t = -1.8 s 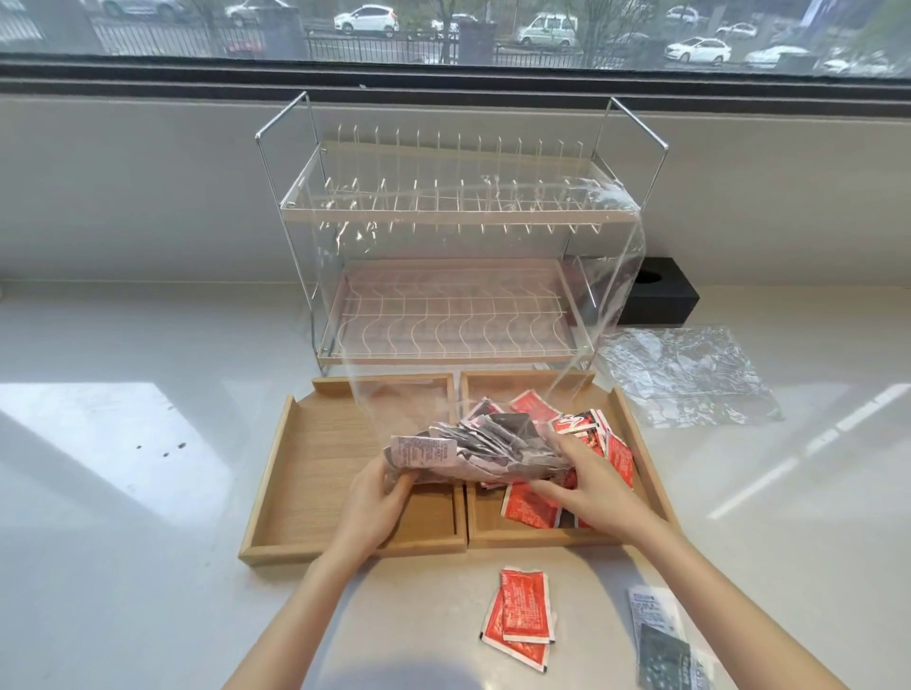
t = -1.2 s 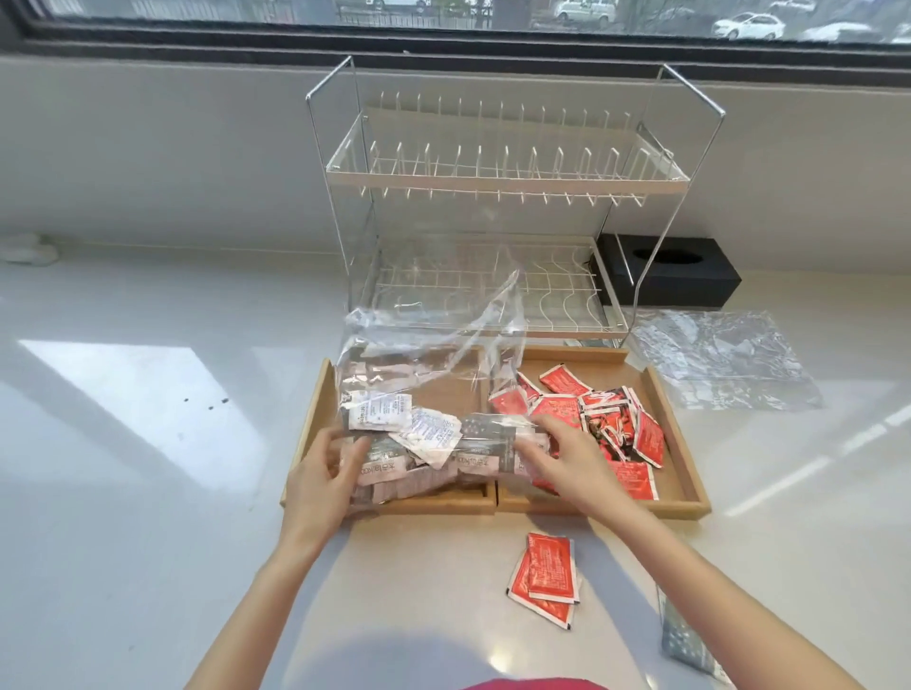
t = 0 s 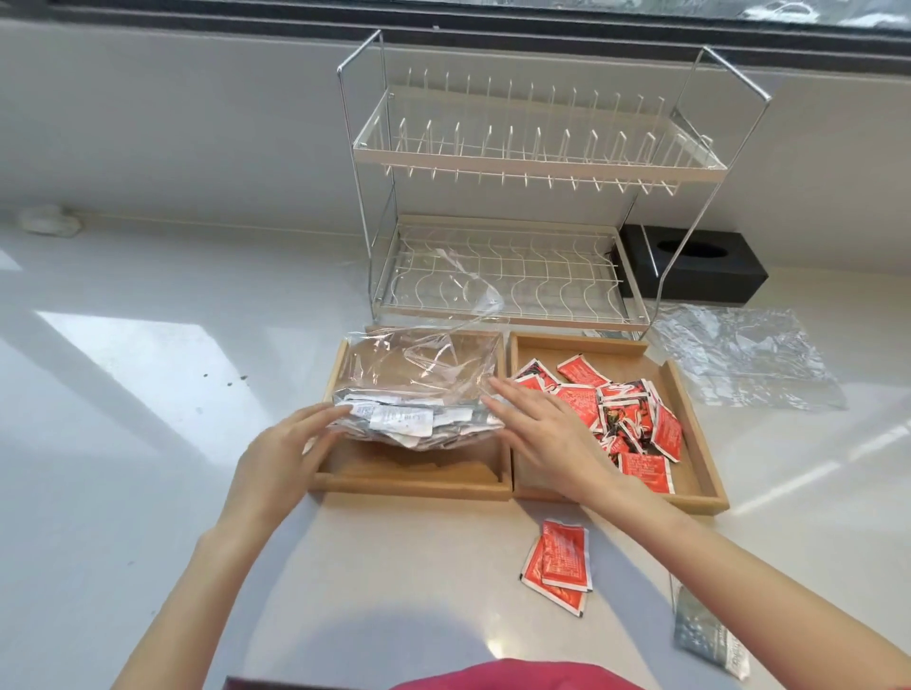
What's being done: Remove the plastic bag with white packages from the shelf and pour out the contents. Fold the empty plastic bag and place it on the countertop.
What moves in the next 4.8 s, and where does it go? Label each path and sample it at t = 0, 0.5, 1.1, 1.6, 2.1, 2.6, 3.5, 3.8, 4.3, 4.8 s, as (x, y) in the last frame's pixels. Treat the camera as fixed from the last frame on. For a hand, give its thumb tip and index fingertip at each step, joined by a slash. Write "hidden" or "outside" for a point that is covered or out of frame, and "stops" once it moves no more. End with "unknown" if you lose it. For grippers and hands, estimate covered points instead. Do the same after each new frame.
clear plastic bag: (423, 367) (429, 341) (424, 327) (431, 295) (410, 257) (419, 193) (536, 150) (543, 263) (507, 379) (508, 402)
pile of white and grey packets: (413, 421) (419, 369) (419, 376) (425, 369) (415, 385) (416, 393) stops
left hand: (337, 428)/(351, 408) (331, 340)/(322, 348) (321, 287)/(326, 295) (325, 249)/(325, 261) (270, 126)/(274, 134) outside/(244, 6) (360, 71)/(361, 34) (405, 288)/(405, 263) (416, 444)/(425, 444) (410, 394)/(419, 388)
right hand: (497, 427)/(480, 391) (520, 327)/(507, 313) (530, 273)/(516, 277) (544, 224)/(526, 234) (552, 127)/(532, 142) (607, 32)/(579, 48) outside (713, 251)/(687, 248) (631, 459)/(613, 451) (637, 402)/(617, 385)

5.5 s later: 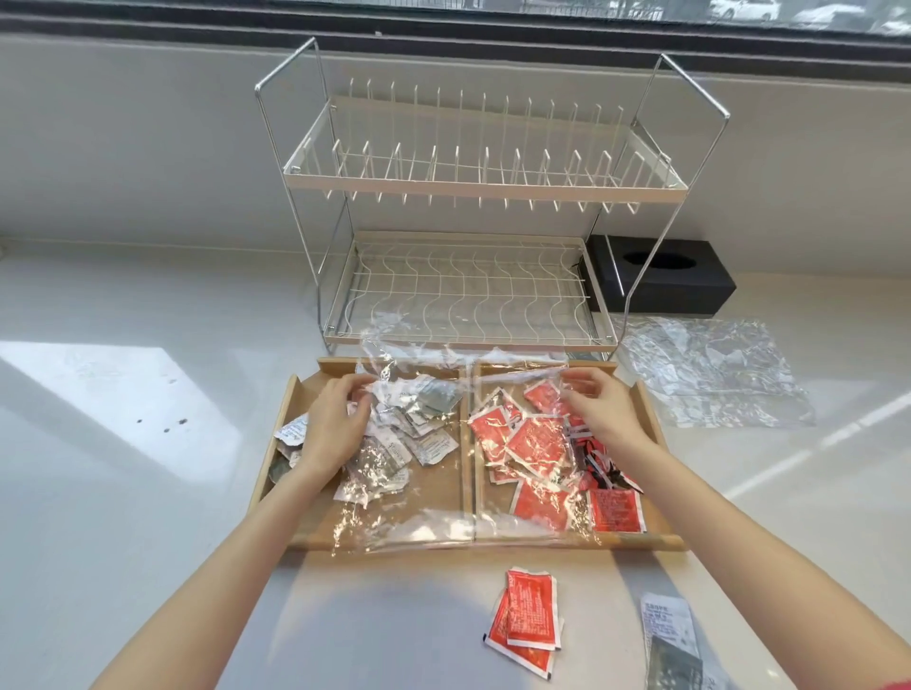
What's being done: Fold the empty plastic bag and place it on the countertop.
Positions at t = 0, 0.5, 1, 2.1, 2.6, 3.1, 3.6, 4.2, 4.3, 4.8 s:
clear plastic bag: (467, 448) (475, 452) (514, 361) (780, 439) (751, 390) (697, 381) (692, 384) (688, 383) (689, 384) (723, 373)
left hand: (367, 391)/(372, 374) (359, 392)/(366, 360) (373, 351)/(381, 353) (695, 401)/(680, 346) (704, 357)/(678, 306) (662, 344)/(629, 299) (676, 341)/(650, 316) (677, 346)/(650, 318) (675, 346)/(650, 319) (705, 348)/(679, 322)
right hand: (562, 390)/(559, 373) (587, 374)/(583, 353) (666, 329)/(657, 328) (892, 382)/(872, 346) (851, 341)/(831, 315) (769, 330)/(757, 306) (729, 346)/(723, 318) (722, 349)/(717, 321) (723, 349)/(716, 322) (759, 349)/(753, 312)

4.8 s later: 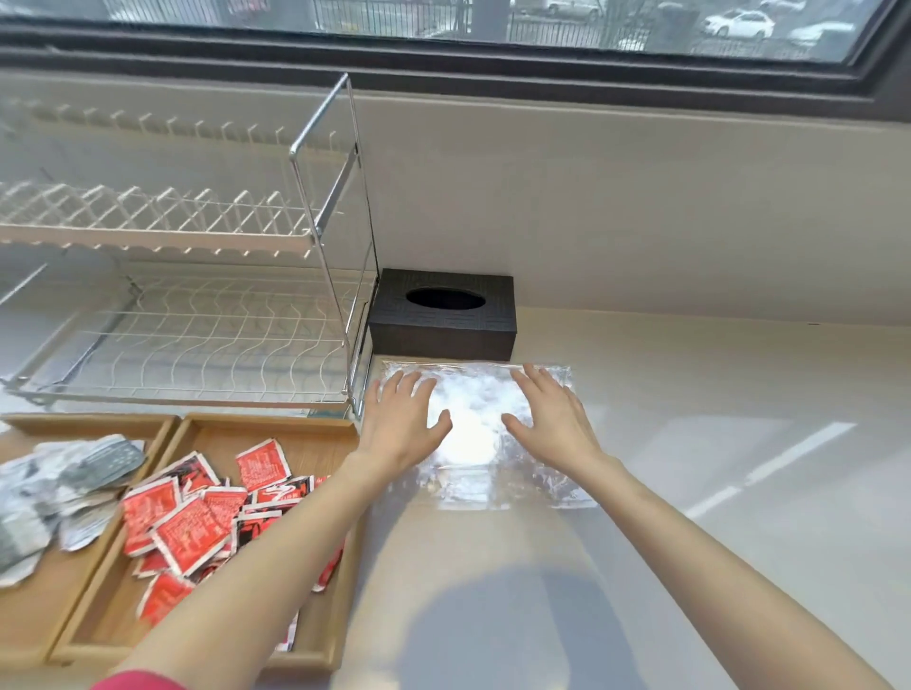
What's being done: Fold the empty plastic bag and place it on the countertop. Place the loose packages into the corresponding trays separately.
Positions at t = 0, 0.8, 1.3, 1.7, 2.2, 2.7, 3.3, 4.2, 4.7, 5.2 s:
white printed packet: outside outside outside outside outside (84, 672) (40, 597) stops
red packet: outside outside outside outside outside outside outside outside outside (166, 641)
left hand: (442, 408)/(431, 374) (228, 639)/(239, 581) outside outside outside outside outside outside outside outside
right hand: (505, 410)/(513, 364) (356, 637)/(351, 577) outside outside outside (113, 644)/(96, 647) (48, 583)/(66, 556) outside/(119, 664) outside (161, 636)/(164, 620)

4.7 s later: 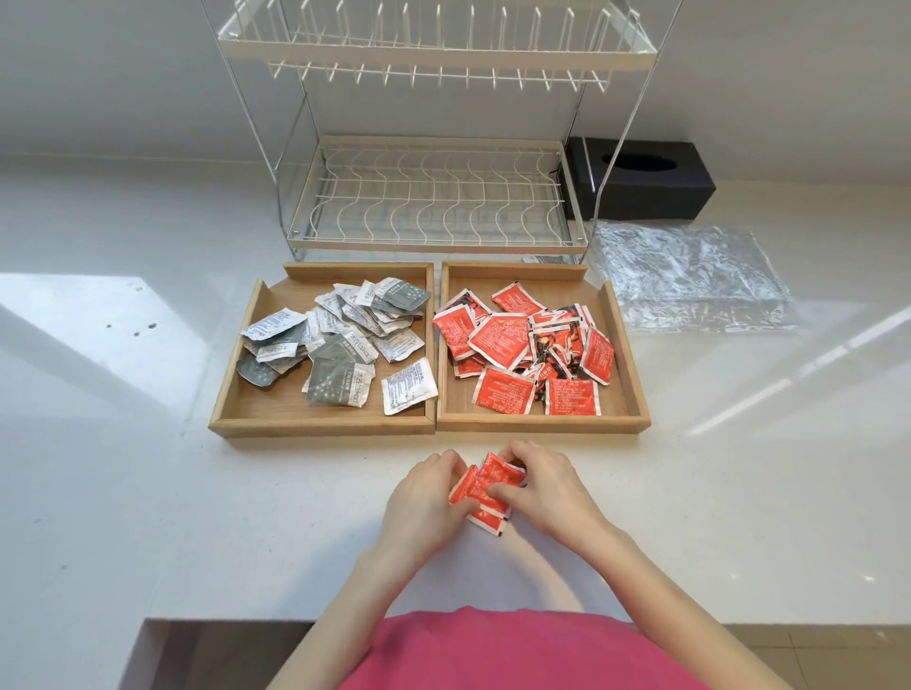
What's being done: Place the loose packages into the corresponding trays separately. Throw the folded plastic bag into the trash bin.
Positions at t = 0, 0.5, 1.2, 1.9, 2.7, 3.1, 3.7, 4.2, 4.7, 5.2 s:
clear plastic bag: (686, 276) (686, 276) (686, 276) (686, 276) (686, 276) (686, 276) (686, 275) (666, 289) (680, 299) (720, 295)
clear plastic bag: (686, 270) (686, 270) (686, 270) (686, 270) (686, 270) (686, 270) (686, 268) (666, 283) (680, 293) (720, 287)
red packet: (498, 481) (546, 395) (536, 362) stops
red packet: (478, 505) (473, 445) (482, 382) (493, 368) stops
left hand: (477, 494)/(465, 479) (466, 436)/(467, 428) (478, 369)/(481, 360) (504, 365)/(498, 316) (624, 343)/(606, 289) (704, 339)/(675, 287) (669, 281)/(626, 254) (635, 268)/(591, 255) (639, 280)/(619, 273) (694, 262)/(630, 249)
right hand: (488, 483)/(492, 473) (545, 390)/(543, 380) (540, 358)/(541, 335) (537, 358)/(533, 322) (651, 352)/(655, 301) (737, 343)/(736, 293) (773, 278)/(780, 258) (743, 280)/(767, 269) (766, 280)/(764, 283) (818, 283)/(821, 282)

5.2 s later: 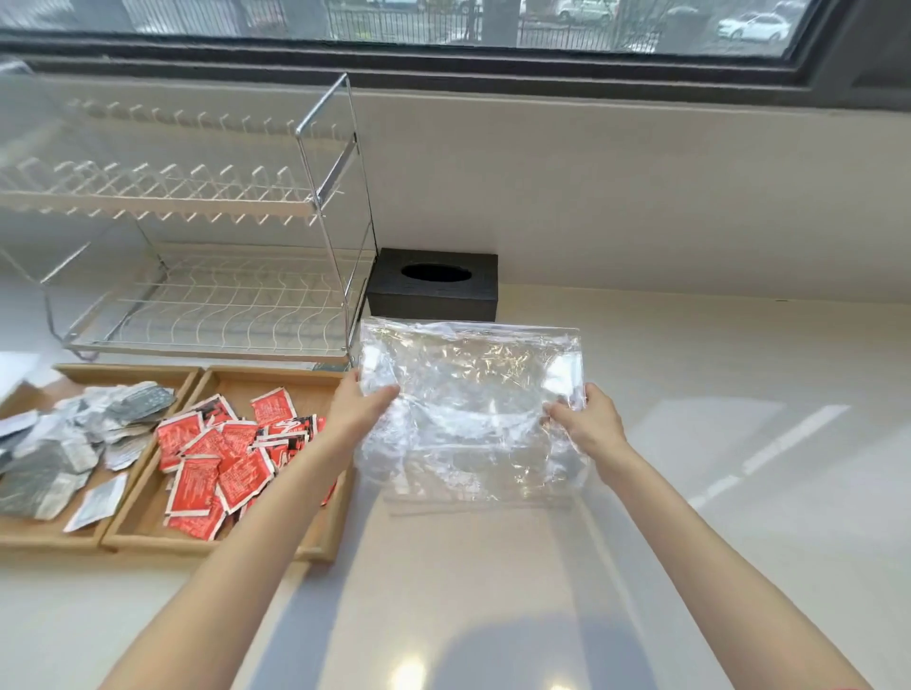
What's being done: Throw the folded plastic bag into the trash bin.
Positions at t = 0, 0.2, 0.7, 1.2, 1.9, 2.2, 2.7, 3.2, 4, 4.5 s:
clear plastic bag: (470, 410) (435, 442) (271, 555) outside outside outside outside outside outside outside
clear plastic bag: (470, 401) (435, 433) (268, 544) outside outside outside outside outside outside outside
left hand: (398, 383)/(358, 365) (337, 425)/(313, 403) (111, 599)/(98, 566) outside outside outside outside outside outside outside
right hand: (546, 404)/(560, 401) (515, 427)/(529, 418) (352, 510)/(372, 490) outside outside outside outside outside outside outside

